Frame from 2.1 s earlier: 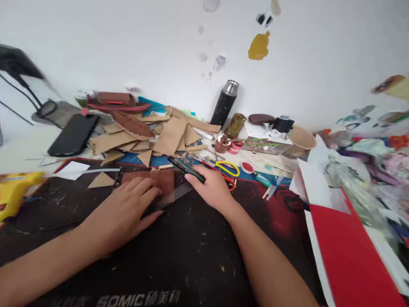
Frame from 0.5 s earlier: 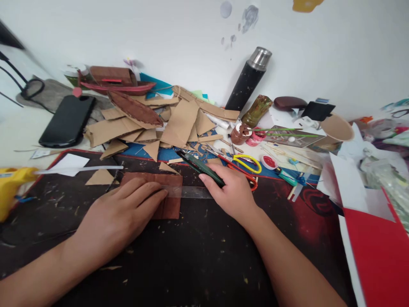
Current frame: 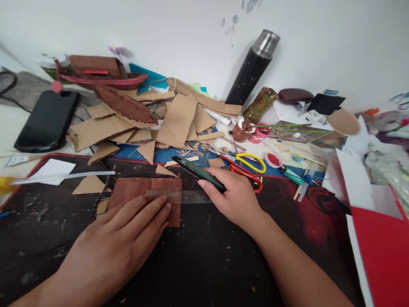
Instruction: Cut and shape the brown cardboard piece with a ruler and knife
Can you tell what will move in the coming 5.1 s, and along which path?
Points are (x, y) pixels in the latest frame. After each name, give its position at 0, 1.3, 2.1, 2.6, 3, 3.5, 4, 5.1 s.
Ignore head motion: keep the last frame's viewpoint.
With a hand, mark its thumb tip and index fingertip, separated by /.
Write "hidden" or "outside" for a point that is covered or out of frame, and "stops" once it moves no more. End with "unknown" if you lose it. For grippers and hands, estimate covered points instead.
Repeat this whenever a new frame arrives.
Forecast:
dark green utility knife: (200, 173) (203, 171) (202, 173) (201, 174) (201, 174) (201, 175) (203, 172) (196, 194)
left hand: (147, 232)/(168, 212) (154, 230)/(182, 202) (165, 236)/(180, 204) (167, 237)/(180, 208) (163, 239)/(181, 204) (164, 234)/(183, 202) (163, 233)/(182, 202) (164, 228)/(182, 203)
right hand: (199, 180)/(196, 173) (202, 178)/(198, 172) (202, 178)/(198, 171) (201, 179)/(198, 173) (201, 180)/(197, 175) (200, 180)/(198, 175) (202, 179)/(198, 173) (206, 201)/(198, 188)

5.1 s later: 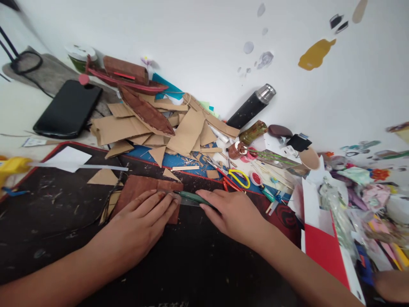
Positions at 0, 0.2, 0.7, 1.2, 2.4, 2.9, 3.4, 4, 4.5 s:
right hand: (202, 205)/(195, 193) (200, 204)/(194, 192) (200, 203)/(194, 192) (207, 204)/(195, 192) (207, 200)/(196, 191) (209, 202)/(197, 192) (204, 199)/(199, 195) (209, 202)/(199, 194) (210, 201)/(201, 194)

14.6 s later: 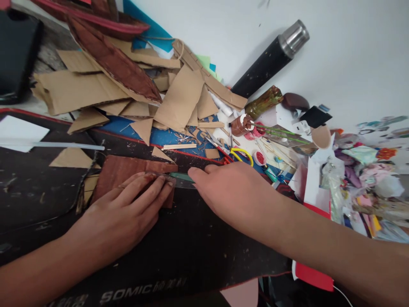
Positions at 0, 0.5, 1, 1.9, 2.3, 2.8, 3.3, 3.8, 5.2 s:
reddish-brown cardboard piece: (132, 180) (135, 180) (143, 185) (155, 186) (164, 205) (169, 202) (167, 197) (168, 194) (168, 200)
dark green utility knife: (185, 177) (195, 179) (190, 175) (201, 179) (200, 179) (201, 183) (198, 182) (200, 180) (204, 186)
left hand: (151, 212)/(174, 192) (155, 204)/(171, 186) (151, 199)/(162, 170) (162, 220)/(153, 162) (153, 238)/(154, 206) (168, 230)/(180, 206) (179, 225)/(182, 197) (171, 212)/(181, 190) (176, 223)/(185, 192)
right hand: (203, 181)/(201, 182) (198, 188)/(192, 175) (195, 187)/(193, 175) (203, 191)/(204, 178) (202, 190)/(202, 178) (203, 194)/(203, 182) (201, 195)/(200, 183) (203, 191)/(202, 180) (204, 195)/(202, 187)

